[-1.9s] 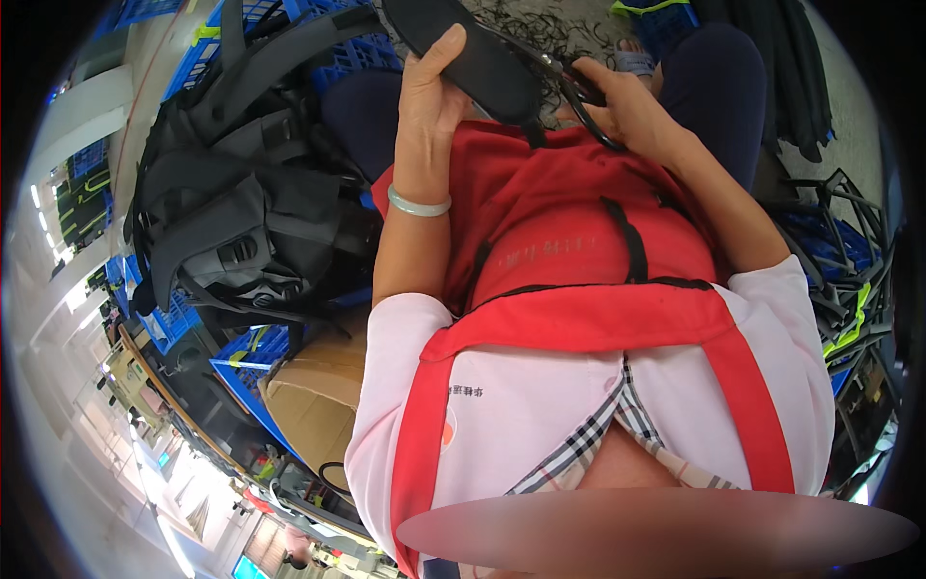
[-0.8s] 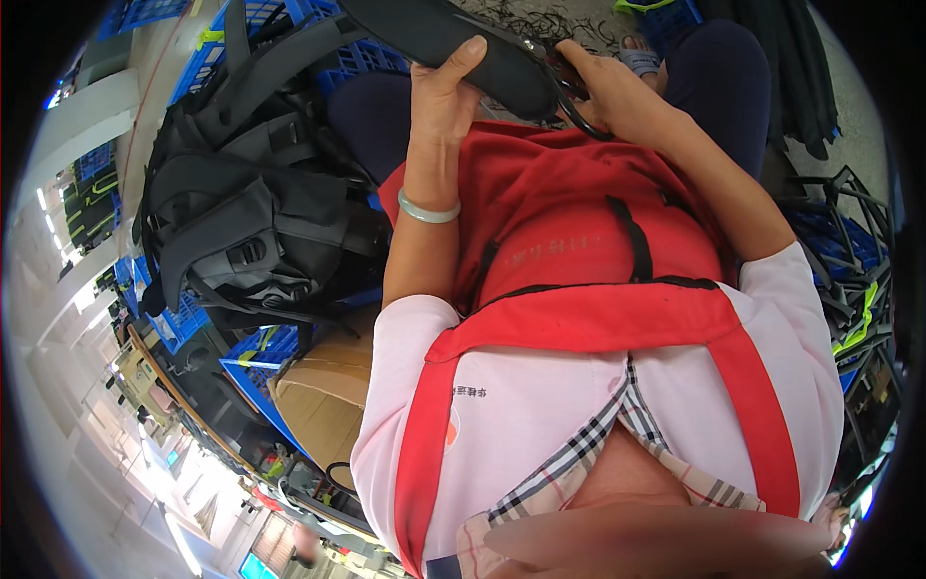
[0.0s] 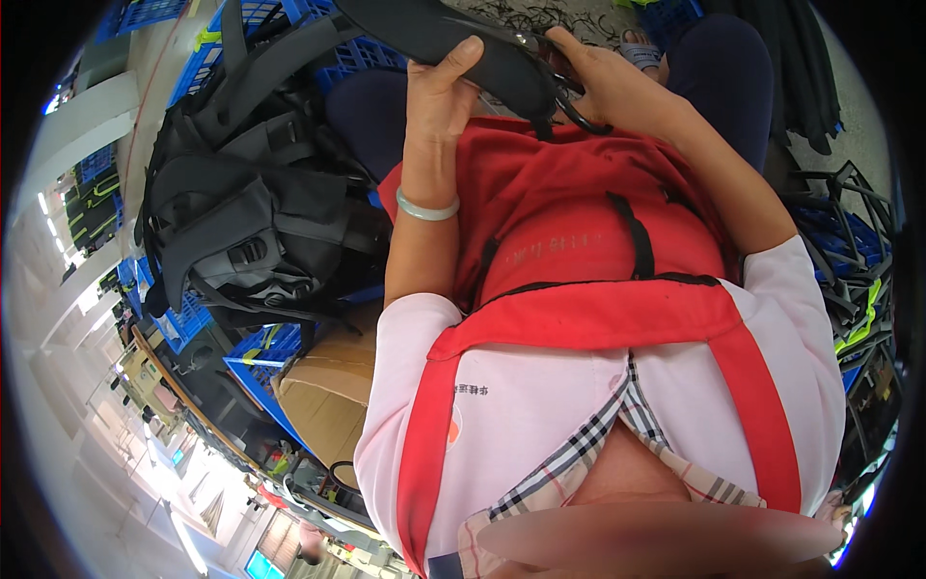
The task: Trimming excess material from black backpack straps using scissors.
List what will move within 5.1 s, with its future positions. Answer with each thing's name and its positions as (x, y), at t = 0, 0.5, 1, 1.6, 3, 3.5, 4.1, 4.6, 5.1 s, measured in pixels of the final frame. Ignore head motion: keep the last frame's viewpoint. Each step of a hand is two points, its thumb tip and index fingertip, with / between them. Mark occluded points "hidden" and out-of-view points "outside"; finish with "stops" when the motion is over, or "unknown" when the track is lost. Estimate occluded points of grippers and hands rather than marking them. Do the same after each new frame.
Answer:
black-handled scissors: (547, 58) (549, 52) (537, 46) (551, 35) (537, 41) (539, 28) (583, 5) (764, 20) hidden
black padded backpack strap: (420, 23) (433, 35) (425, 25) (437, 26) (485, 61) (479, 75) (553, 84) hidden (808, 50)
left hand: (476, 41)/(462, 19) (440, 37)/(448, 8) (462, 39)/(446, 10) (470, 36)/(455, 12) (452, 39)/(445, 15) (417, 14)/(437, 2) (551, 27)/(596, 32) (502, 21)/(510, 15) (538, 50)/(542, 44)
right hand: (556, 98)/(550, 44) (561, 80)/(562, 55) (553, 91)/(541, 35) (554, 60)/(554, 38) (557, 89)/(544, 35) (550, 57)/(551, 30) (628, 46)/(616, 1) unknown

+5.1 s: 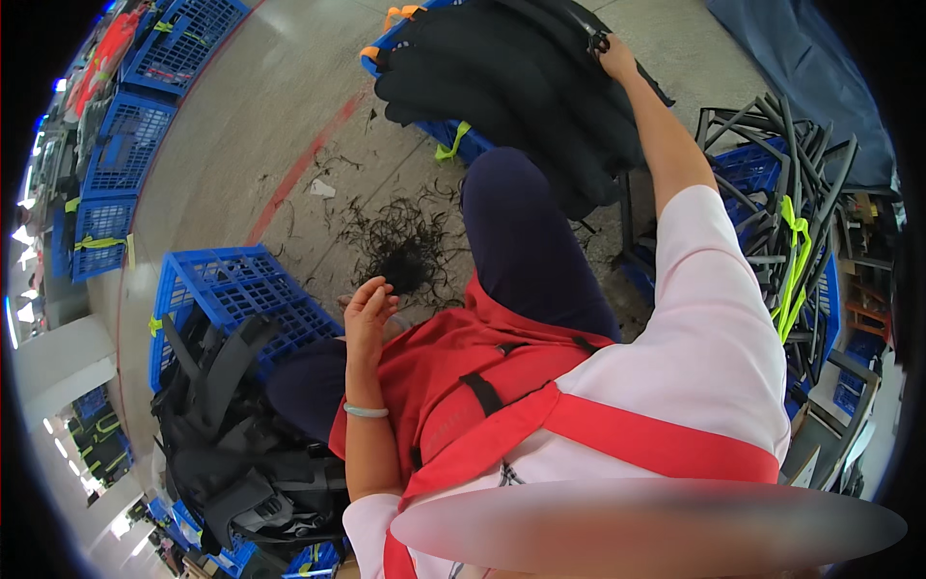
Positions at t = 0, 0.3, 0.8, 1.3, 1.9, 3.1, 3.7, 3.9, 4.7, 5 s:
black-handled scissors: (595, 39) (550, 38) (364, 188) (380, 213) (355, 241) (340, 290) (381, 309) (374, 307) (359, 309) (355, 314)
black padded backpack strap: (593, 55) (543, 52) hidden hidden hidden hidden hidden hidden hidden hidden
black padded backpack strap: (224, 369) (224, 369) (224, 369) (224, 369) (228, 378) (278, 336) (273, 348) (275, 349) (286, 337) (284, 341)
left hand: (379, 289)/(381, 278) (379, 284)/(380, 273) (270, 364)/(261, 349) (248, 359)/(260, 337) (316, 349)/(290, 340) (308, 332)/(301, 322) (263, 339)/(253, 332) (268, 343)/(255, 336) (302, 333)/(290, 320) (300, 332)/(289, 319)
right hand: (590, 47)/(601, 38) (535, 51)/(553, 50) (374, 207)/(374, 184) (394, 228)/(389, 205) (353, 261)/(368, 264) (342, 322)/(349, 314) (390, 337)/(390, 310) (382, 332)/(377, 305) (362, 341)/(366, 303) (365, 346)/(359, 305)

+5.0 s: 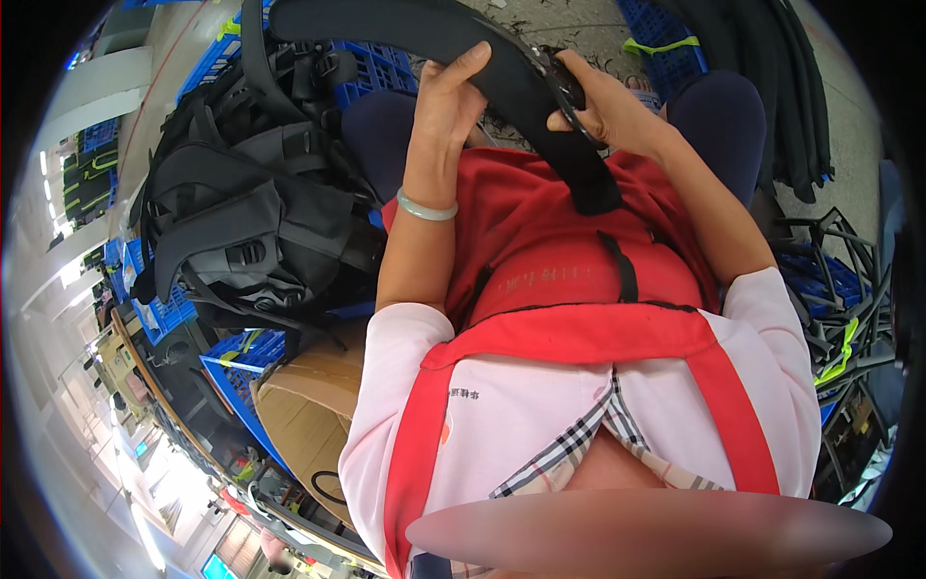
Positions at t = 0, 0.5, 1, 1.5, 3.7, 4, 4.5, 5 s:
black-handled scissors: (554, 80) (559, 82) (626, 25) (604, 48) (738, 161) (743, 164) (735, 152) (725, 147)
black padded backpack strap: (466, 41) (468, 38) (583, 86) (562, 113) (618, 194) (627, 205) (632, 212) (639, 218)
left hand: (483, 50)/(478, 31) (487, 51)/(482, 38) (582, 139)/(570, 128) (538, 63)/(541, 49) (651, 166)/(657, 152) (662, 182)/(672, 165) (679, 196)/(675, 186) (683, 202)/(674, 192)
right hand: (545, 113)/(558, 78) (539, 100)/(549, 84) (587, 34)/(599, 32) (571, 60)/(581, 59) (733, 205)/(761, 173) (752, 218)/(765, 175) (761, 156)/(764, 113) (746, 198)/(782, 144)

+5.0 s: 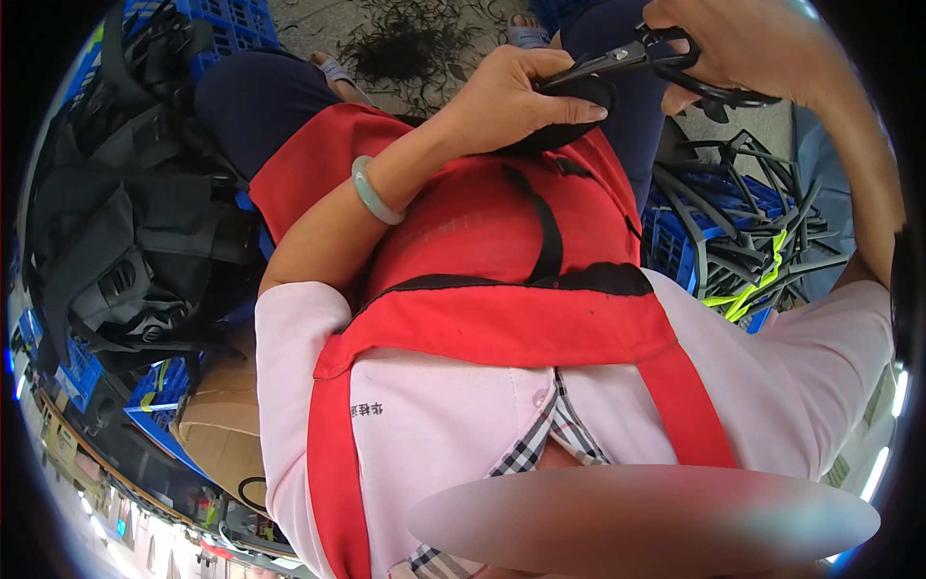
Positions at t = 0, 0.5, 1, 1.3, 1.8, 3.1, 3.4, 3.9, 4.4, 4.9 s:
black-handled scissors: (648, 52) (564, 51) (543, 20) (529, 24) (522, 64) (515, 61) (513, 62) (511, 65) (504, 56) (487, 51)
black padded backpack strap: (550, 133) (529, 112) outside outside outside outside outside outside outside outside
left hand: (596, 116)/(583, 108) (556, 80)/(557, 49) (462, 3)/outside (421, 15)/outside (429, 29)/(421, 1) (426, 26)/(416, 1) (426, 29)/(416, 3) (425, 27)/(417, 4) (432, 31)/(423, 5) (430, 32)/(430, 31)
right hand: (679, 103)/(715, 51) (564, 81)/(574, 62) (500, 29)/(515, 14) (517, 77)/(519, 36) (514, 124)/(527, 64) (507, 127)/(524, 65) (501, 111)/(528, 79) (501, 125)/(521, 70) (495, 98)/(523, 79) (478, 76)/(495, 51)

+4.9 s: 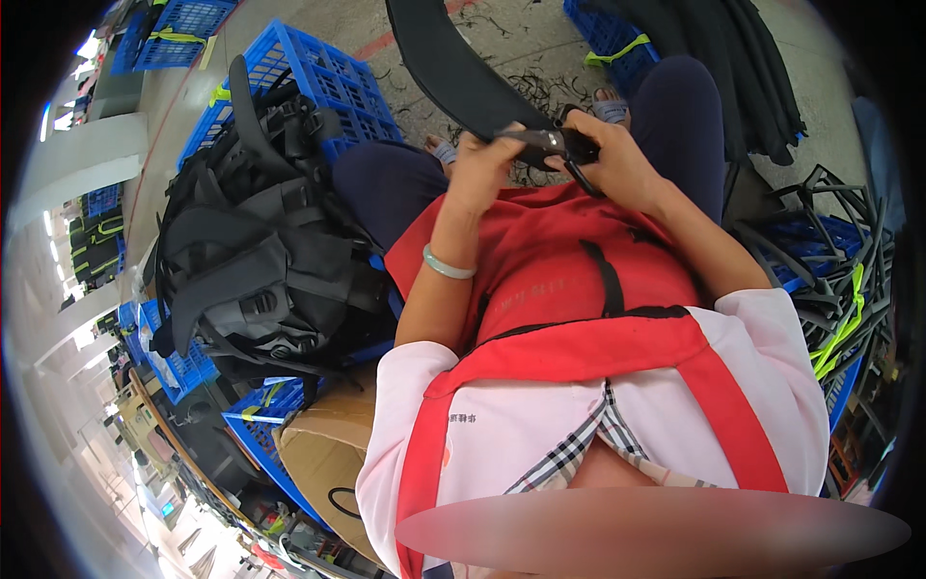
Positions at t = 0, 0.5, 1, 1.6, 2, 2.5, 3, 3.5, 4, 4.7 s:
black-handled scissors: (561, 143) (637, 82) (544, 135) (536, 127) (552, 126) (546, 128) (570, 87) (797, 54) (755, 42) (526, 53)
black padded backpack strap: (456, 75) (454, 135) (478, 143) (499, 136) (494, 139) (504, 137) (540, 177) (771, 65) (743, 57) hidden
left hand: (516, 130)/(516, 129) (433, 121)/(427, 99) (467, 138)/(457, 115) (481, 125)/(475, 101) (471, 127)/(462, 104) (483, 119)/(473, 102) (599, 128)/(605, 121) (438, 80)/(444, 70) (496, 95)/(500, 88) (239, 243)/(208, 246)
right hand: (557, 166)/(567, 142) (626, 134)/(616, 120) (569, 185)/(562, 139) (547, 167)/(540, 147) (574, 170)/(562, 129) (547, 154)/(546, 147) (618, 128)/(603, 85) (782, 30)/(790, 49) (745, 48)/(757, 50) (539, 60)/(531, 49)

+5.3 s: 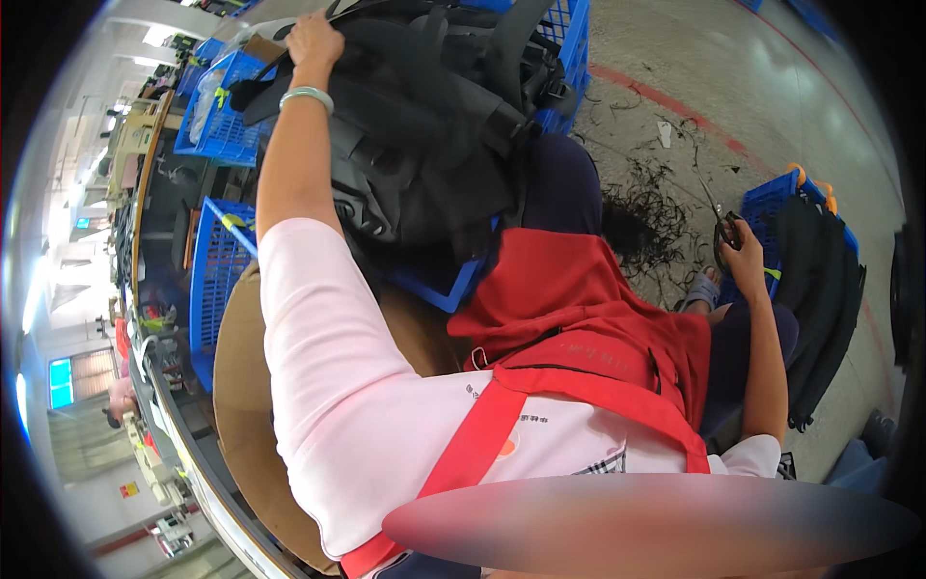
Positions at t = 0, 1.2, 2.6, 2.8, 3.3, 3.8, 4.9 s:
black-handled scissors: (725, 229) (702, 230) (693, 216) (689, 223) (673, 226) (669, 228) (668, 233)
black padded backpack strap: (362, 35) (693, 162) (638, 128) (633, 124) (634, 134) (624, 123) (634, 137)
left hand: (329, 26)/(323, 9) (700, 105)/(728, 101) (663, 202)/(666, 186) (653, 186)/(655, 169) (650, 189)/(656, 171) (641, 179)/(646, 163) (649, 198)/(657, 179)
right hand: (725, 240)/(729, 226) (678, 225)/(691, 222) (672, 219)/(680, 210) (672, 247)/(681, 230) (658, 261)/(682, 223) (656, 260)/(669, 236) (658, 255)/(673, 230)

